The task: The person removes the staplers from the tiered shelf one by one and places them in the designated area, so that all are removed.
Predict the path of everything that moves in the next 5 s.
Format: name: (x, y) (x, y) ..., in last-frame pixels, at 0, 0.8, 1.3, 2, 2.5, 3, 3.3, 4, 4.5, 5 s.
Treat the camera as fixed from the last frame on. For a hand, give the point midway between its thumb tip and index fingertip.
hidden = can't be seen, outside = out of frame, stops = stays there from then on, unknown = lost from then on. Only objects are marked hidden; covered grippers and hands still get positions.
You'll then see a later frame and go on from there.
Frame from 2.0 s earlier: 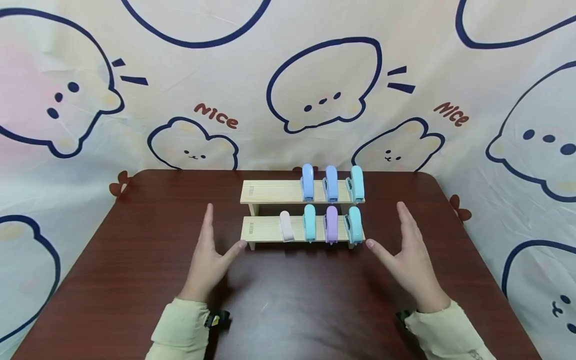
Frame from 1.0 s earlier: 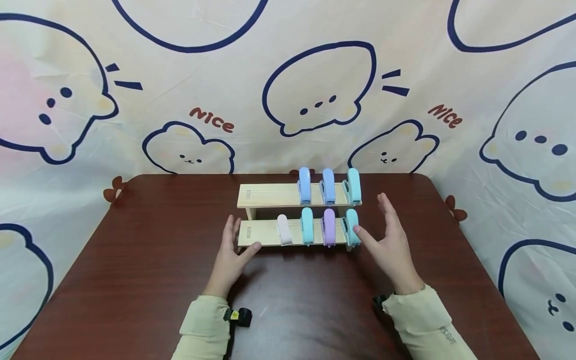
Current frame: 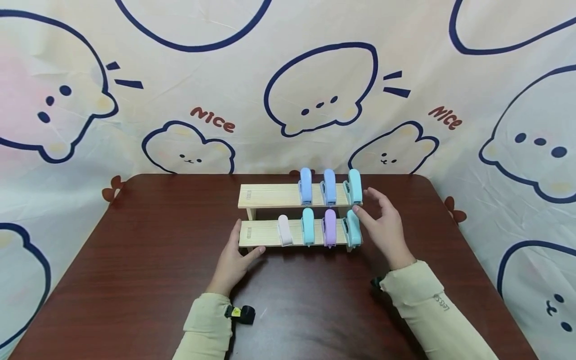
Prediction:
mint green stapler: (355, 187) (353, 187) (353, 187) (353, 186) (357, 186) (361, 186) (363, 186) (367, 186) stops
right hand: (355, 196) (352, 185) (347, 181) (346, 181) (350, 181) (355, 180) (357, 180) stops

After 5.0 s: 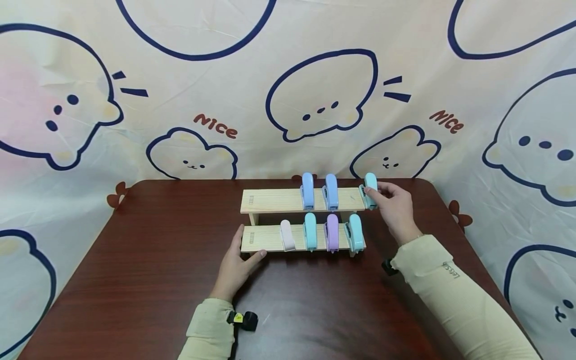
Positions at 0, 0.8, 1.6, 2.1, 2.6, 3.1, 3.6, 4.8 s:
mint green stapler: (370, 191) (369, 193) (368, 196) (368, 198) (371, 202) (373, 205) (375, 208) (378, 214)
right hand: (363, 185) (362, 187) (360, 190) (360, 194) (363, 196) (366, 199) (369, 202) (373, 209)

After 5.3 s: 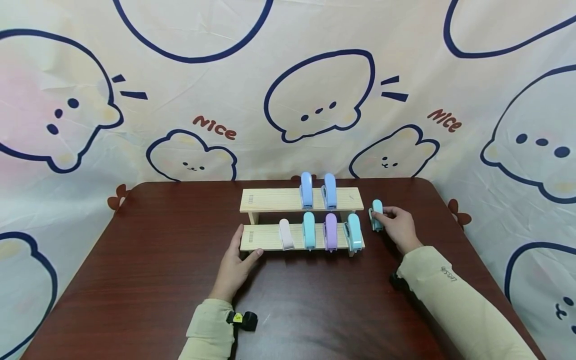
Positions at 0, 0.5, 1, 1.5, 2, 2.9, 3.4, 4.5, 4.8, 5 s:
right hand: (372, 211) (371, 211) (372, 211) (379, 209) (382, 205) (365, 192) (350, 191) (326, 183) stops

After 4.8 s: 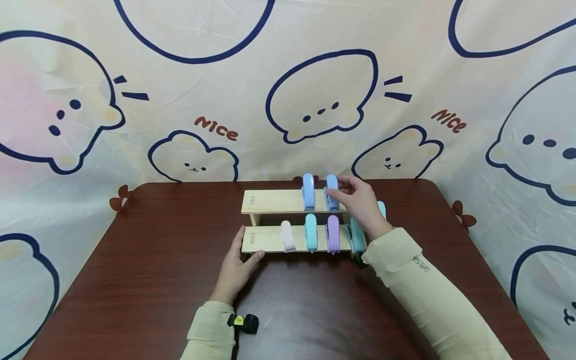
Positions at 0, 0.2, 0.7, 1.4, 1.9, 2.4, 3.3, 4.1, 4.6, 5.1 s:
blue stapler: (332, 193) (331, 193) (332, 193) (337, 193) (342, 193) (347, 194) (358, 193) (369, 194) (378, 196) (385, 199)
right hand: (325, 183) (324, 183) (323, 183) (328, 184) (334, 183) (340, 183) (351, 182) (364, 183) (373, 184) (380, 187)

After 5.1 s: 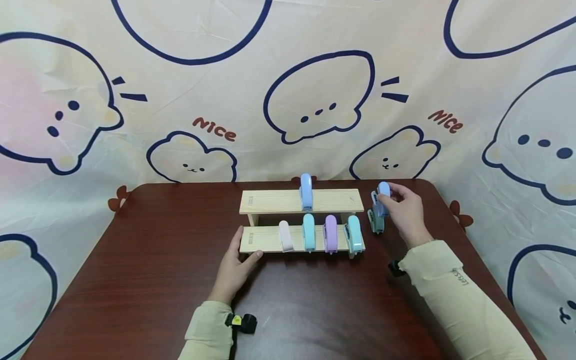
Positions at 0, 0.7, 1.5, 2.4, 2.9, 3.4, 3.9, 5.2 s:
blue stapler: (383, 199) (387, 201) (391, 205) (394, 209) (395, 212) (395, 216) stops
right hand: (377, 187) (382, 190) (387, 193) (390, 198) (391, 202) (390, 205) (390, 207) (403, 207)

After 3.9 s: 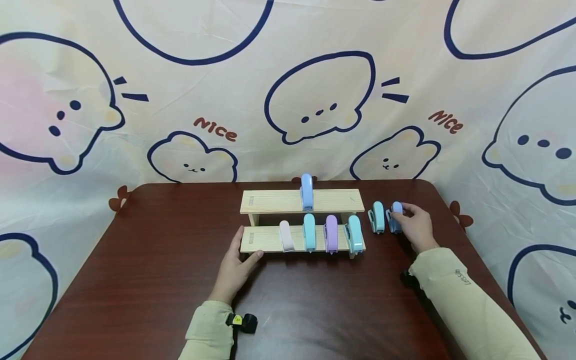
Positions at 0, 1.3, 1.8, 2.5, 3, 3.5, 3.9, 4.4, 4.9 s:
right hand: (390, 208) (403, 207) (400, 204) (385, 190) (355, 188) (336, 185) (321, 184) (306, 188) (299, 186)

